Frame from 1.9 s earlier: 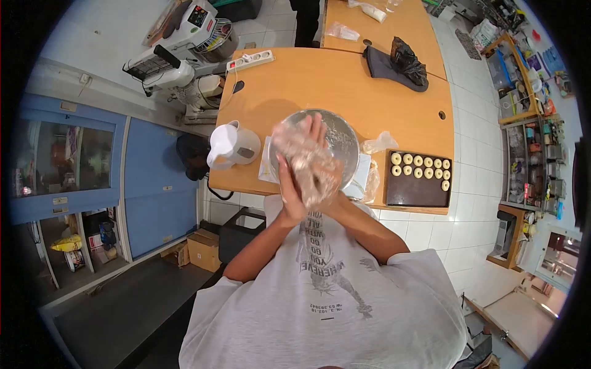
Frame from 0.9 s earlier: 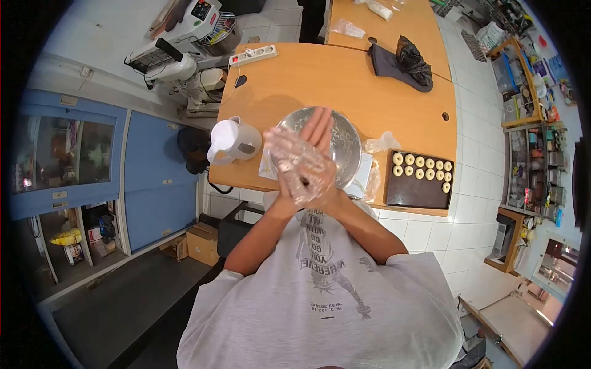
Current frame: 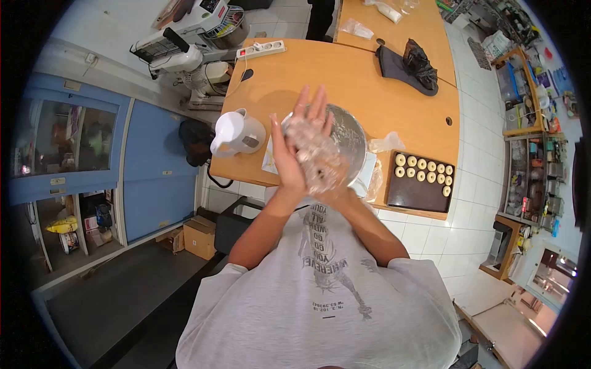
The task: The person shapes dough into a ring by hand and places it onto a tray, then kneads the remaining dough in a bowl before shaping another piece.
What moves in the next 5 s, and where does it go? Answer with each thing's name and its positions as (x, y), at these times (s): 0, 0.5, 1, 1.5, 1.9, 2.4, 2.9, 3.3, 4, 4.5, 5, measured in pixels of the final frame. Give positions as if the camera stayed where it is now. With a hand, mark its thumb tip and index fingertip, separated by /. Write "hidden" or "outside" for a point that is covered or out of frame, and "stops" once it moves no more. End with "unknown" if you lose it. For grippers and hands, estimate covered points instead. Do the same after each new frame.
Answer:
small round piece of dough: hidden (298, 158) (303, 146) hidden hidden hidden hidden hidden (303, 152) (304, 154) (305, 148)
left hand: (273, 116)/(310, 89) (272, 113)/(313, 95) (273, 114)/(314, 98) (271, 110)/(309, 88) (271, 111)/(309, 88) (270, 115)/(315, 90) (282, 115)/(321, 90) (290, 119)/(336, 103) (284, 118)/(326, 94) (273, 109)/(320, 90) (271, 116)/(316, 97)
right hand: (299, 161)/(296, 131) (301, 158)/(299, 131) (303, 165)/(303, 135) (289, 153)/(287, 125) (280, 152)/(271, 125) (302, 141)/(298, 117) (285, 141)/(289, 110) (304, 164)/(293, 135) (305, 161)/(296, 141) (323, 161)/(324, 132) (311, 166)/(308, 138)

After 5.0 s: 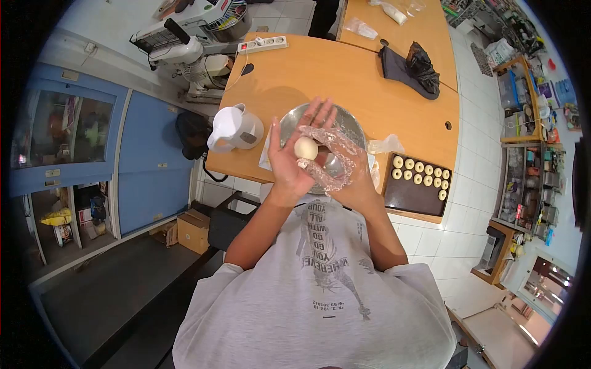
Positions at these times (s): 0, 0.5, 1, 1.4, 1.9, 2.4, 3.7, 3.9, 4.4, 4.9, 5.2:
small round piece of dough: (306, 149) (308, 160) (309, 161) (307, 158) (305, 158) (304, 160) (315, 169) (315, 170) (308, 165) (310, 164) (317, 145)
left hand: (273, 115)/(319, 97) (275, 114)/(323, 97) (277, 115)/(326, 100) (273, 116)/(321, 98) (264, 117)/(315, 97) (262, 117)/(315, 96) (308, 126)/(336, 140) (305, 128)/(332, 141) (291, 125)/(325, 133) (282, 122)/(322, 122) (291, 130)/(313, 123)
right hand: (311, 167)/(310, 139) (315, 174)/(312, 148) (324, 154)/(350, 107) (308, 161)/(347, 109) (302, 163)/(341, 115) (304, 164)/(340, 115) (323, 165)/(303, 107) (324, 164)/(302, 110) (320, 168)/(304, 124) (322, 170)/(318, 141) (319, 150)/(320, 132)

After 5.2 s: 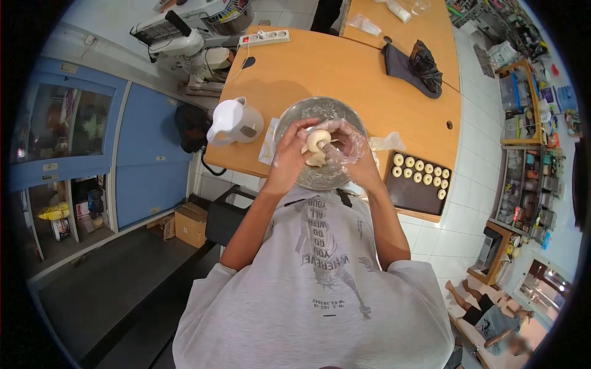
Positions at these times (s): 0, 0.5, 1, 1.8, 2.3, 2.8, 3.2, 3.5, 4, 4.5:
left hand: (293, 125)/(315, 118) (314, 149)/(313, 129) (313, 148)/(309, 128) (313, 147)/(311, 128) (312, 145)/(309, 126) (314, 148)/(310, 127) stops
right hand: (321, 146)/(323, 127) (319, 147)/(321, 129) (321, 146)/(322, 123) (320, 145)/(322, 120) (320, 145)/(324, 118) (319, 146)/(324, 117) (320, 146)/(323, 118) (319, 145)/(325, 116) stops

